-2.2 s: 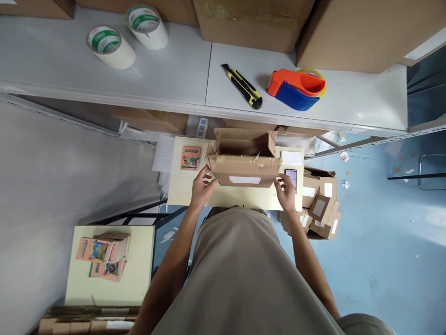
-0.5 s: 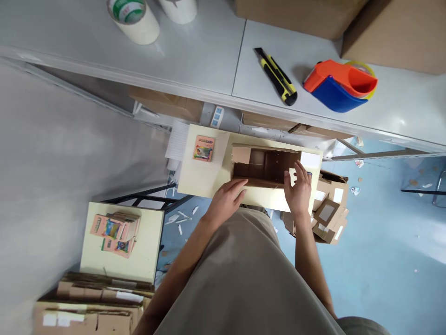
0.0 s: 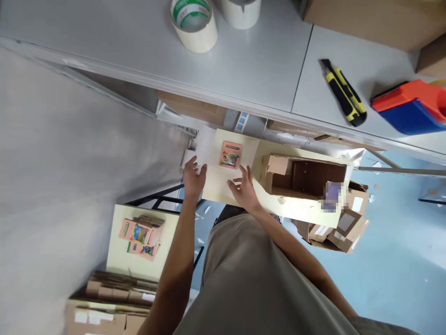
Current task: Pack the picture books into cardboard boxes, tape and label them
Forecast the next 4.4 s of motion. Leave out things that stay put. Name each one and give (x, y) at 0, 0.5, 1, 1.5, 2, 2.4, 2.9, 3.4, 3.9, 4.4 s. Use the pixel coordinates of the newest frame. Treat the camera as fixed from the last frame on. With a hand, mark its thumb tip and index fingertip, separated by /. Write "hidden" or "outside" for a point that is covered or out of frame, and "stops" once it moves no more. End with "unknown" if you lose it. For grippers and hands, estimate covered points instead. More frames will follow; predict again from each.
brown cardboard box: (305, 180) (305, 180) (305, 180) (305, 180) (305, 180) (305, 180) (305, 180) (294, 174) stops
pink picture book: (231, 154) (231, 154) (234, 154) (273, 167) (322, 190) (325, 185) (315, 186) (343, 179) (333, 173) (310, 174)
translucent white wrapping sheet: (216, 152) (217, 150) (238, 147) (284, 161) (341, 185) (343, 182) (329, 183) (356, 180) (343, 173) (317, 176)
left hand: (206, 163)/(199, 155) (202, 151)/(201, 152) (231, 162)/(231, 164) (277, 189)/(278, 185) (330, 191)/(320, 181) (350, 194)/(333, 182) (340, 191)/(320, 183) (313, 188)/(308, 178) (301, 182)/(302, 176) unknown

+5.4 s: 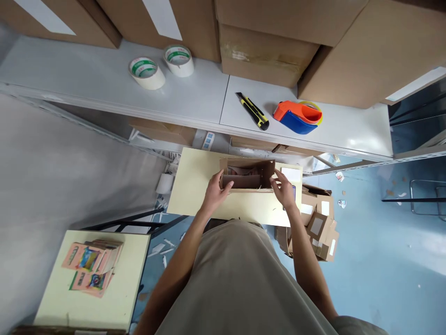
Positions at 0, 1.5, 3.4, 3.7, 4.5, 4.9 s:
brown cardboard box: (247, 175) (246, 183) (237, 180) stops
orange and blue tape dispenser: (298, 116) (298, 116) (270, 163) (236, 179) (222, 205) (228, 205)
left hand: (232, 182)/(224, 170) (231, 193)/(222, 174) (253, 185)/(251, 177) (231, 198)/(234, 195) (202, 192)/(211, 193) (201, 185)/(207, 188)
right hand: (271, 178)/(271, 170) (266, 178)/(266, 180) (266, 173)/(271, 172) (233, 189)/(242, 188) (217, 212)/(233, 207) (218, 207)/(240, 206)

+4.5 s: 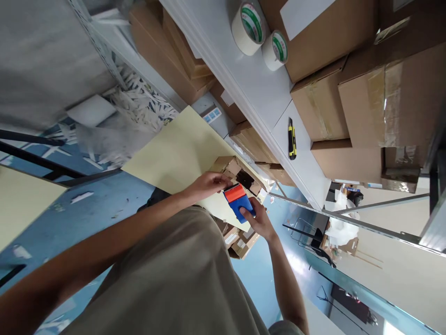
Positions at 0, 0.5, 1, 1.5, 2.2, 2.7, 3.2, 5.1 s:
brown cardboard box: (238, 177) (238, 177) (238, 177) (236, 181) (239, 180) (241, 182) (239, 184) (230, 182)
orange and blue tape dispenser: (239, 202) (253, 207) (257, 186) (256, 184) (262, 189) (253, 191) (249, 191) (255, 201)
left hand: (234, 184)/(231, 186) (220, 173)/(218, 177) (221, 164)/(220, 168) (228, 177)/(223, 154) (230, 174)/(239, 160) (225, 178)/(237, 165) (231, 170)/(227, 167) (225, 169)/(215, 160)
right hand: (239, 209)/(243, 207) (250, 207)/(259, 211) (255, 181)/(265, 194) (253, 179)/(263, 192) (259, 184)/(269, 195) (251, 188)/(257, 194) (250, 190)/(253, 193) (257, 202)/(258, 203)

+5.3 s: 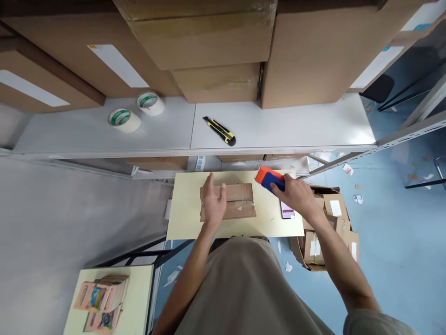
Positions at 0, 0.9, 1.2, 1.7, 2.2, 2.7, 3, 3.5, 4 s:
brown cardboard box: (229, 202) (226, 202) (227, 200) (235, 187) (236, 192) stops
orange and blue tape dispenser: (271, 181) (267, 126) stops
left hand: (223, 185)/(214, 173) (212, 202)/(205, 197) (212, 202)/(209, 204) (214, 209)/(215, 204) (206, 206)/(210, 199) (209, 197)/(209, 191) (228, 203)/(227, 196) (248, 203)/(247, 196) (277, 189)/(276, 185)
right hand: (273, 184)/(282, 183) (251, 197)/(257, 188) (251, 198)/(251, 201) (260, 205)/(259, 202) (272, 228)/(272, 222) (276, 225)/(273, 221) (276, 222)/(273, 215) (275, 212)/(274, 203) (295, 184)/(295, 183)

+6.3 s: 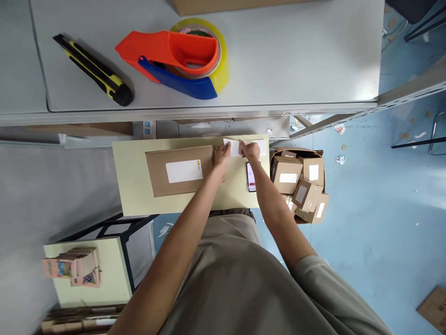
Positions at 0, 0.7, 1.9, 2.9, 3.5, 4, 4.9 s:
white shipping label: (235, 148) (234, 148) (238, 149) (218, 163) (172, 213) (101, 232) (60, 213)
left hand: (233, 139)/(234, 146) (227, 139)/(230, 148) (231, 147)/(236, 154) (202, 162)/(210, 167) (116, 194)/(155, 193) (70, 221)/(89, 222) (36, 230)/(67, 227)

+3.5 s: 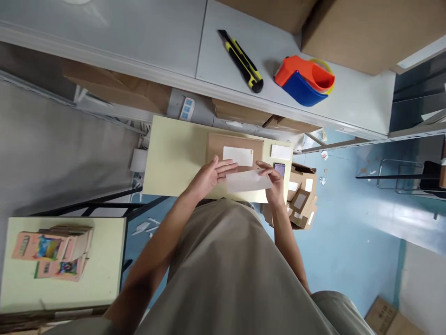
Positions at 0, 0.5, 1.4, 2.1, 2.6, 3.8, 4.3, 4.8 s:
white shipping label: (249, 181) (204, 181) (165, 159) (170, 169) (180, 174) (237, 182) (248, 176) (243, 166)
label backing paper: hidden hidden hidden (164, 164) (99, 127) hidden hidden hidden
left hand: (222, 154)/(235, 163) (179, 168)/(184, 175) (156, 167)/(165, 175) (159, 168)/(164, 168) (121, 136)/(102, 129) (237, 176)/(229, 176) (245, 182)/(237, 164) (230, 167)/(221, 160)
right hand: (258, 172)/(259, 176) (216, 170)/(221, 178) (168, 174)/(169, 171) (177, 179)/(178, 182) (187, 184)/(190, 187) (252, 172)/(249, 171) (265, 176)/(265, 180) (260, 166)/(259, 171)

